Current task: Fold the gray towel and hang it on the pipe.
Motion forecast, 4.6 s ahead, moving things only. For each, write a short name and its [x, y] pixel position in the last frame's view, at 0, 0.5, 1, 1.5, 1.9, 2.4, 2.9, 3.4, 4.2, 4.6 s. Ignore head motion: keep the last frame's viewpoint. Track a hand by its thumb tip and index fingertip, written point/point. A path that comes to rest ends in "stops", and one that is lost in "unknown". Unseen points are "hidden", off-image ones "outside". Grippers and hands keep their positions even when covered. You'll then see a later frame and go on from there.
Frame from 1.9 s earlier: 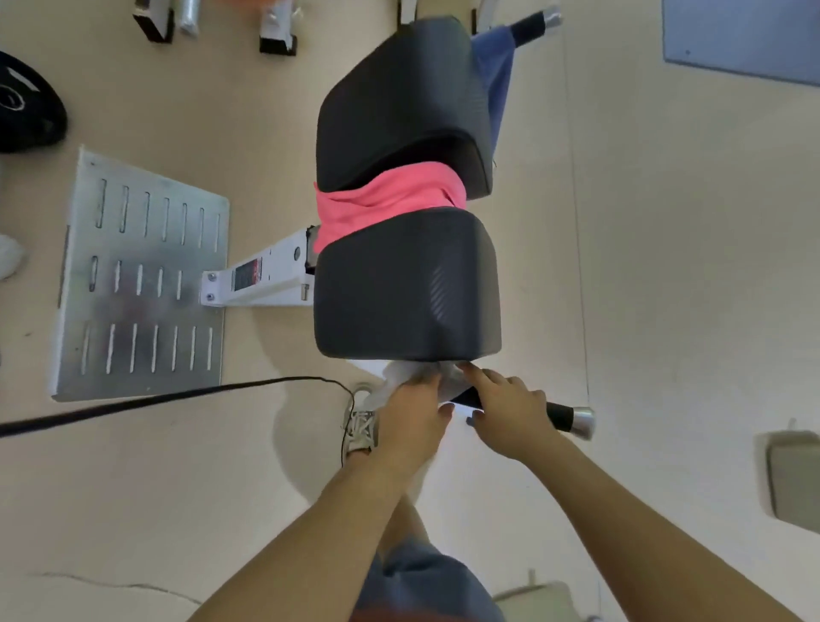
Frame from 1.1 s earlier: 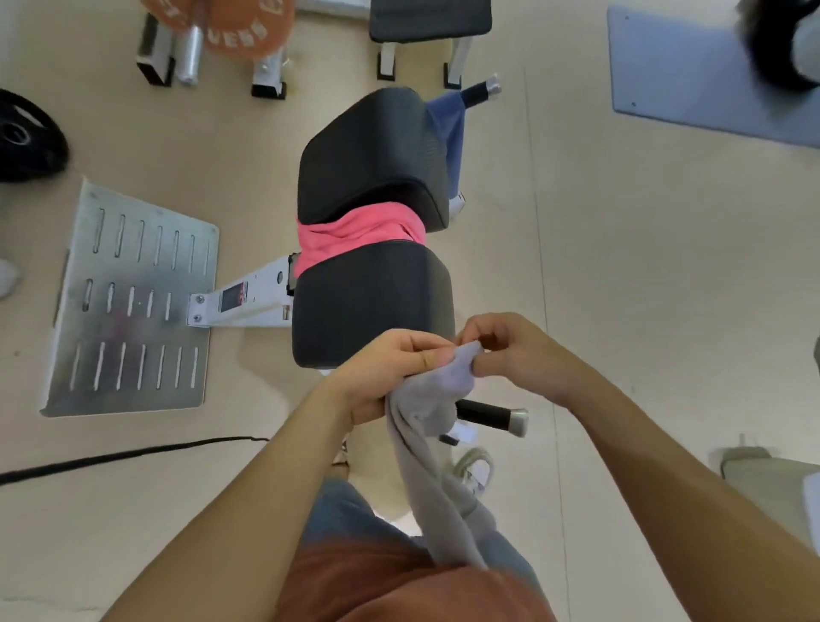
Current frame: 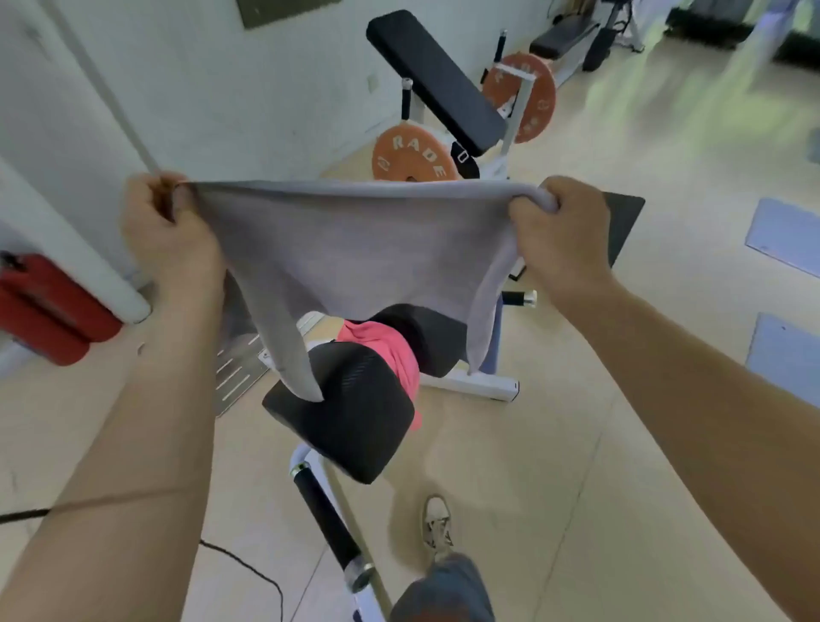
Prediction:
gray towel: [359, 254] [385, 328] [378, 265] [391, 277] [401, 279] [380, 243] [358, 251] [344, 235] [348, 194] [362, 201]
left hand: [181, 194]/[187, 189] [353, 407]/[370, 397] [334, 378]/[344, 385] [351, 319]/[345, 310] [366, 296]/[362, 306] [378, 246]/[375, 234] [329, 246]/[351, 260] [280, 218]/[257, 213] [321, 176]/[312, 159] [329, 175]/[330, 154]
right hand: [522, 209]/[536, 225] [486, 293]/[487, 300] [407, 174]/[416, 167] [451, 277]/[448, 275] [465, 296]/[461, 287] [389, 241]/[391, 250] [360, 250]/[352, 256] [373, 213]/[364, 228] [337, 188]/[314, 157] [332, 179]/[311, 102]

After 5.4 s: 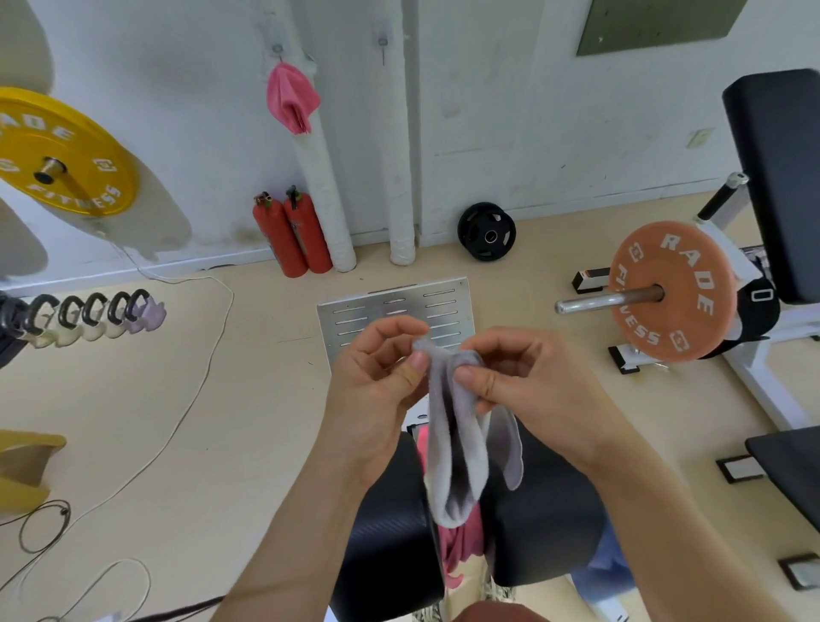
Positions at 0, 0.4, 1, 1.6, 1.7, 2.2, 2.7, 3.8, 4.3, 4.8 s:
gray towel: [459, 436] [435, 431] [417, 428] [463, 366] [446, 359] [409, 337] [438, 456] [460, 518] [490, 509] [474, 502]
left hand: [434, 355]/[434, 330] [430, 349]/[421, 320] [425, 355]/[431, 321] [327, 396]/[334, 390] [309, 375]/[318, 370] [299, 306]/[303, 294] [332, 502]/[356, 483] [491, 468]/[497, 479] [514, 429]/[505, 430] [493, 423]/[500, 420]
right hand: [449, 372]/[444, 366] [426, 354]/[433, 349] [418, 353]/[435, 342] [523, 295]/[537, 294] [521, 296]/[534, 294] [524, 282]/[524, 282] [557, 485]/[562, 491] [573, 571]/[570, 576] [543, 554]/[561, 568] [511, 418]/[509, 412]

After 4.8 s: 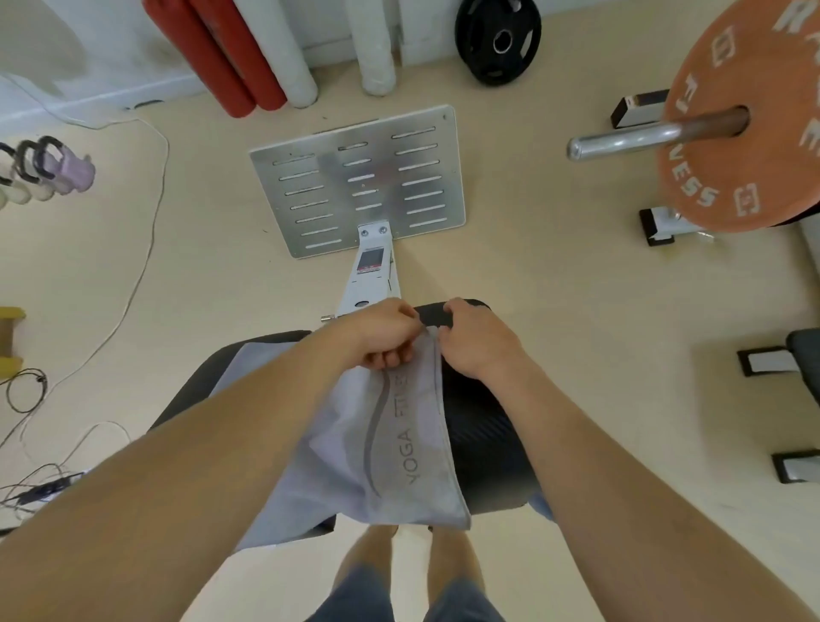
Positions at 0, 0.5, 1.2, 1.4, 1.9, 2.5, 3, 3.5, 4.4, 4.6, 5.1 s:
gray towel: [365, 442] [360, 437] [349, 437] [338, 429] [221, 368] [260, 449] [258, 522] [275, 458] [274, 435] [244, 451] outside
left hand: [409, 333]/[420, 329] [411, 315]/[420, 318] [429, 326]/[430, 324] [405, 302]/[399, 297] [48, 173]/outside [110, 505]/[71, 521] [136, 545]/[103, 564] [136, 431]/[124, 441] [175, 403]/[186, 402] [180, 398]/[198, 394] outside
right hand: [441, 326]/[446, 313] [420, 327]/[447, 334] [399, 364]/[441, 363] [393, 383]/[435, 356] [393, 298]/[394, 336] [455, 503]/[443, 510] [464, 569]/[468, 554] [411, 373]/[401, 373] [396, 384]/[378, 332] [299, 378]/[267, 330] outside

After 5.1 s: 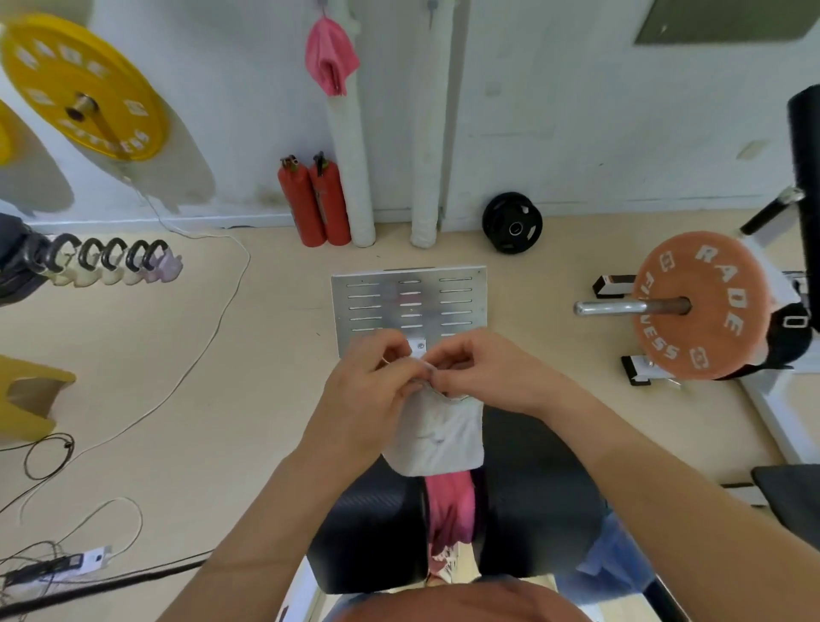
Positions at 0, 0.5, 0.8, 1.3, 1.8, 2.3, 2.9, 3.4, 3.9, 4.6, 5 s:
gray towel: [436, 430] [414, 451] [402, 448] [414, 420] [407, 390] [379, 375] [353, 507] [352, 515] [365, 511] [366, 500] [369, 502]
left hand: [422, 373]/[425, 371] [433, 375]/[420, 364] [432, 372]/[433, 359] [416, 394]/[350, 399] [383, 379]/[359, 362] [319, 308]/[335, 289] [293, 582]/[305, 574] [306, 605]/[308, 609] [334, 488]/[355, 483] [370, 410]/[387, 414] [381, 429]/[389, 408]
right hand: [424, 377]/[408, 377] [418, 365]/[408, 361] [433, 366]/[386, 341] [458, 356]/[434, 301] [509, 359]/[465, 360] [461, 308]/[439, 308] [465, 542]/[480, 568] [385, 558]/[383, 562] [419, 514]/[415, 495] [382, 447]/[394, 416] [392, 436]/[403, 435]

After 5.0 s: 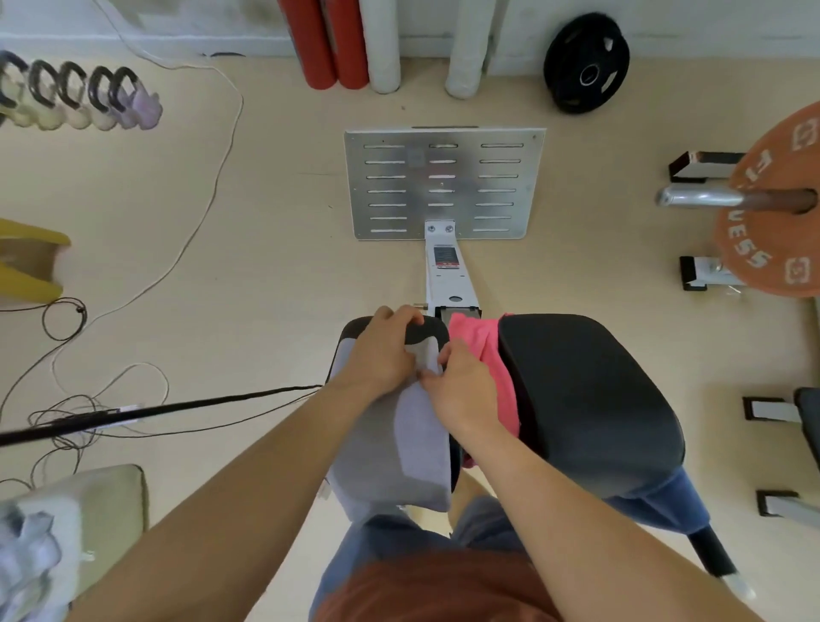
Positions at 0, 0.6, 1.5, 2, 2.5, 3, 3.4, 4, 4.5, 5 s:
gray towel: [395, 436] [380, 442] [383, 475] [368, 482] [367, 508] [385, 483] [375, 511] outside hidden hidden
left hand: [411, 352]/[421, 325] [354, 450]/[330, 436] [359, 546]/[351, 523] [387, 598]/[412, 542] [372, 554]/[396, 527] [377, 452]/[379, 432] [346, 489]/[355, 491] outside unknown
right hand: [425, 362]/[437, 360] [405, 483]/[440, 468] [408, 528]/[414, 517] [405, 552]/[399, 567] [410, 496]/[416, 504] [419, 509]/[411, 507] [426, 548]/[417, 534] outside unknown

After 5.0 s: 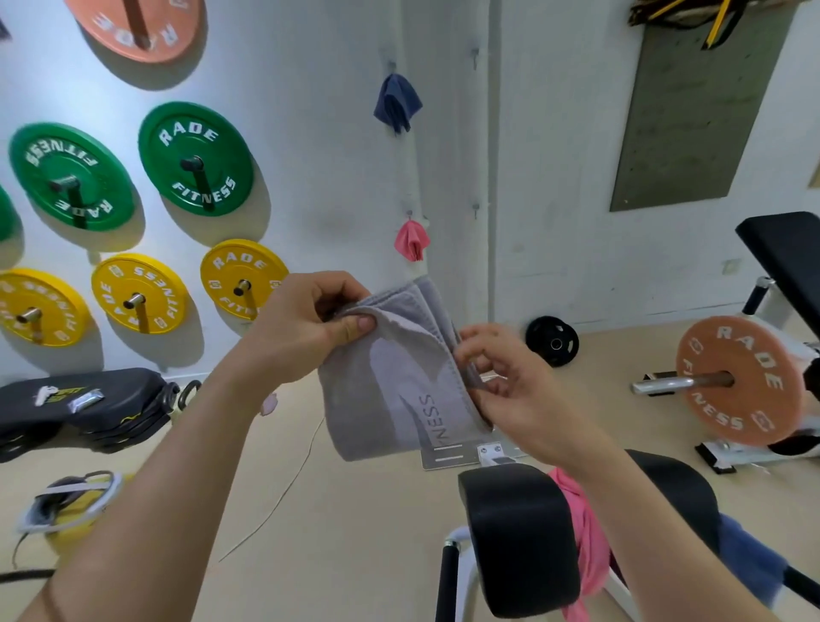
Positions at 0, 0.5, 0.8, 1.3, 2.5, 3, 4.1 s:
gray towel: [397, 375] [330, 336] [265, 342] [251, 316] [367, 237] [374, 215] [444, 129]
left hand: [372, 317]/[375, 316] [325, 286]/[324, 278] [283, 306]/[289, 295] [220, 306]/[224, 316] [351, 212]/[347, 227] [365, 175]/[371, 181] [451, 95]/[453, 95]
right hand: [460, 388]/[445, 365] [372, 373]/[388, 389] [264, 331]/[279, 267] [259, 286]/[244, 278] [387, 208]/[387, 222] [382, 210]/[381, 215] [447, 92]/[444, 108]

